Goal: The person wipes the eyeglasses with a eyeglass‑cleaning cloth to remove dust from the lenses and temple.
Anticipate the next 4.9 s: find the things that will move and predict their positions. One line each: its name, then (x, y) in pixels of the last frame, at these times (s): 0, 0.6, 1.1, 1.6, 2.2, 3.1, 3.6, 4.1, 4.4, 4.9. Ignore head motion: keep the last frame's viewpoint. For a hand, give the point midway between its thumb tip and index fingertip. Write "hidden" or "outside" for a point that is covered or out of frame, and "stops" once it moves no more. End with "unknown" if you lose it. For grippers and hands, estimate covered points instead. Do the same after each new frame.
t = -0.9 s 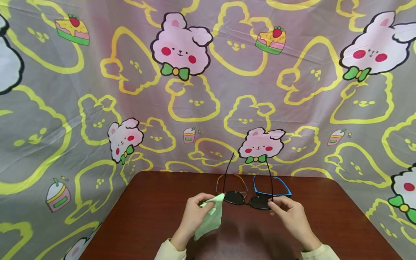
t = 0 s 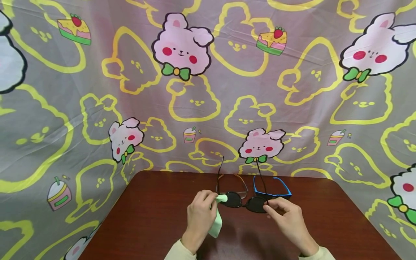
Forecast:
light green cleaning cloth: (216, 218) (219, 223) (220, 224) (222, 222) (224, 220) (222, 223) (226, 228) stops
left hand: (215, 198) (226, 204) (227, 206) (227, 206) (227, 206) (226, 207) (230, 209) (233, 210) (233, 208) (227, 205)

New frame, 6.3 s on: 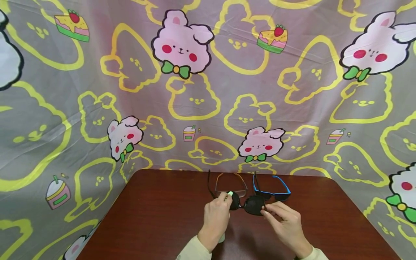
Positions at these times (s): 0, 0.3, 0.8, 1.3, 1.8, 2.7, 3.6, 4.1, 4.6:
light green cleaning cloth: (226, 215) (228, 215) (227, 219) (230, 219) (231, 220) (238, 218) stops
left hand: (229, 201) (231, 202) (234, 207) (235, 212) (234, 210) (238, 211) (240, 214) (242, 215) (243, 215)

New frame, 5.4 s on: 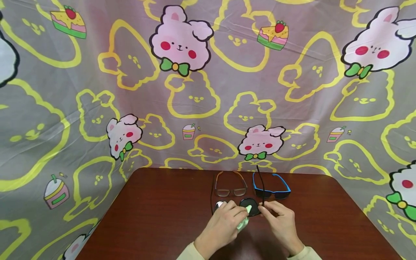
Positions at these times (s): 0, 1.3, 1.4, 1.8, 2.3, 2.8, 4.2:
left hand: (244, 219) (246, 219) (246, 220) (247, 220) (248, 220) (247, 217) (244, 210)

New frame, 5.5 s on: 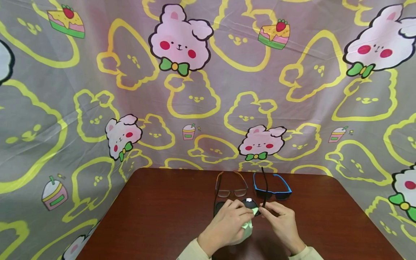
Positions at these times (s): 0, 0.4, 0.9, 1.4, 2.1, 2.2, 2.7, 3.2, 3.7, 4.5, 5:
black sunglasses: (239, 205) (242, 207) (243, 210) (248, 217) (249, 223) (249, 224) (250, 224) (251, 225) (250, 227) (251, 230) (250, 231)
light green cleaning cloth: (246, 227) (244, 226) (238, 226) (239, 224) (236, 213) (236, 213) (238, 211) (239, 211) (240, 213) stops
left hand: (249, 220) (247, 221) (240, 218) (237, 214) (231, 204) (232, 204) (234, 205) (238, 210) (242, 211) stops
right hand: (260, 208) (261, 207) (259, 206) (256, 208) (253, 209) (253, 209) (252, 211) (251, 212) (247, 213) stops

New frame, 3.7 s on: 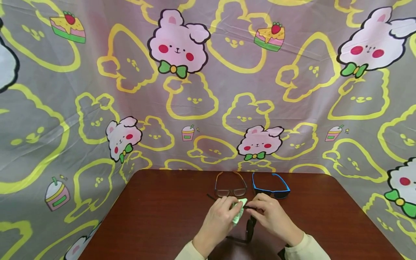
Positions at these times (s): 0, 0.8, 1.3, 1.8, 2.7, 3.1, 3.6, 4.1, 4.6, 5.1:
black sunglasses: (249, 225) (249, 228) (249, 228) (249, 230) (252, 231) (253, 231) (255, 233) (257, 234) (259, 235) (261, 235)
light green cleaning cloth: (239, 211) (240, 212) (240, 213) (240, 213) (232, 210) (229, 210) (226, 210) (220, 219) stops
left hand: (240, 209) (243, 208) (242, 209) (241, 208) (234, 206) (232, 204) (229, 203) (224, 202) stops
right hand: (246, 211) (246, 212) (246, 212) (247, 212) (251, 213) (253, 214) (255, 214) (257, 214) (259, 214) (261, 214)

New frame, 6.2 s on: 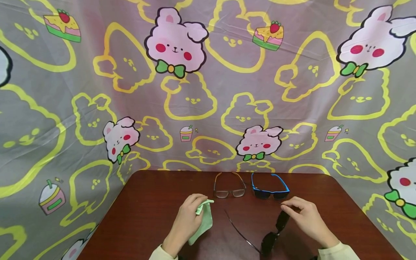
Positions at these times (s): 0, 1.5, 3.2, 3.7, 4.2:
black sunglasses: (275, 233) (317, 207) hidden (319, 197) (319, 196)
light green cleaning cloth: (204, 220) (188, 223) (187, 220) (187, 223) (189, 220)
left hand: (206, 203) (188, 206) stops
right hand: (281, 207) (336, 199) unknown

